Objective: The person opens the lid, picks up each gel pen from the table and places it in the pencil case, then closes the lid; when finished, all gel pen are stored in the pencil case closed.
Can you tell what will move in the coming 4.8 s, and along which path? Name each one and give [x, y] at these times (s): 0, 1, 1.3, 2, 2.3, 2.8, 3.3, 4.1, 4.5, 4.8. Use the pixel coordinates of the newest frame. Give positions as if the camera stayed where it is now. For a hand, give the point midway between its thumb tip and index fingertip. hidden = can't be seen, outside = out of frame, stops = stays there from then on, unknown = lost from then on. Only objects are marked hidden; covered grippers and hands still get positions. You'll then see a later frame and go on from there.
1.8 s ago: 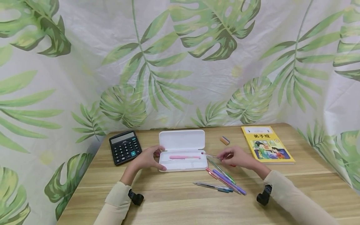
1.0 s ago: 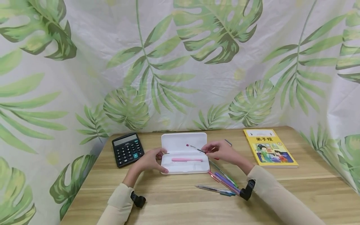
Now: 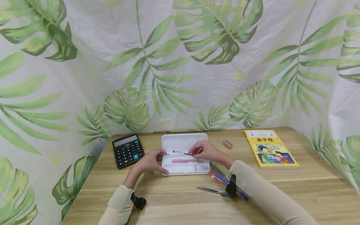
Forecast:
green gel pen: [223, 173] [223, 173] [223, 173] [223, 173] [223, 173] [223, 173] [225, 175] [228, 170] stops
right hand: [185, 154] [183, 157] [184, 157] [190, 154] [198, 155] [209, 165] [213, 169] [217, 168] [219, 168] [220, 167]

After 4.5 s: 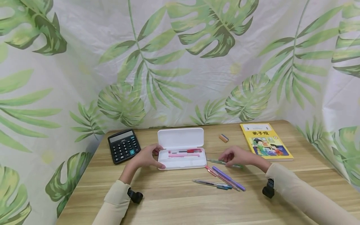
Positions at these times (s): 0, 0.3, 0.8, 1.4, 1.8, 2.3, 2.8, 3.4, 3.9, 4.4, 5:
green gel pen: [224, 163] [225, 163] [223, 159] [217, 156] [204, 151] [188, 146] [185, 146] [185, 149] [185, 151] stops
right hand: [215, 162] [216, 161] [216, 158] [209, 154] [196, 149] [181, 144] [177, 145] [178, 149] [178, 150] [181, 149] [199, 156]

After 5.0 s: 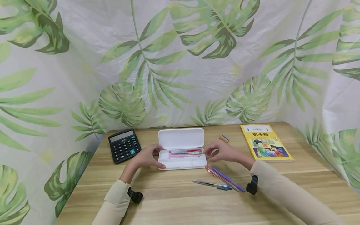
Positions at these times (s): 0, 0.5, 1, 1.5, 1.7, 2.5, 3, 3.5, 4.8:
purple gel pen: [228, 179] [228, 179] [229, 179] [229, 175] [229, 173] [228, 167] [221, 160] [207, 154] [186, 150]
right hand: [199, 156] [213, 167] [216, 173] [216, 171] [217, 170] [217, 165] [210, 158] [197, 152] [177, 148]

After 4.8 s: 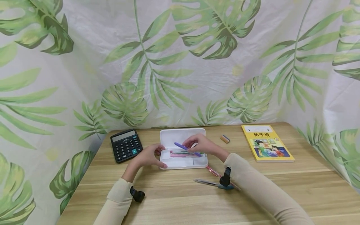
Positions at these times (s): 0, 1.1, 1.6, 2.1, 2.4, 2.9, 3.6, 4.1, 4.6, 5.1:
coral pink gel pen: [221, 177] [221, 177] [221, 177] [221, 177] [221, 177] [221, 177] [224, 178] [224, 176] [226, 172] [227, 170]
right hand: [179, 148] [178, 152] [178, 152] [182, 152] [189, 154] [204, 163] [211, 172] [211, 173] [216, 170] [216, 168]

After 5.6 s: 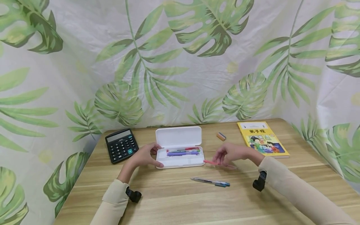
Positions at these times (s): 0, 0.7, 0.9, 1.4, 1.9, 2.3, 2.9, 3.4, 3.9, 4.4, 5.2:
coral pink gel pen: [220, 164] [209, 153] [203, 150] [189, 147] [182, 146] [183, 147] stops
right hand: [212, 162] [200, 151] [194, 149] [181, 145] [174, 145] [173, 145] [175, 145] [177, 145] [184, 151] [193, 161] [200, 175]

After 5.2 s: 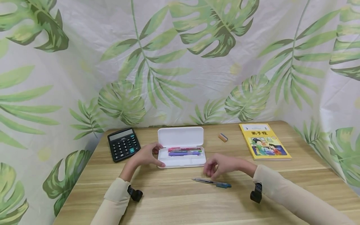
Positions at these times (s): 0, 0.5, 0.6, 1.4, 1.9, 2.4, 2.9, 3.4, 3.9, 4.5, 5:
clear gel pen with teal cap: [212, 182] [212, 183] [212, 183] [214, 177] [216, 171] [213, 164] [206, 152] [196, 145] [185, 142] [184, 147] [184, 148]
right hand: [201, 175] [200, 180] [200, 180] [203, 175] [205, 170] [203, 162] [197, 151] [188, 143] [177, 140] [176, 146] [176, 146]

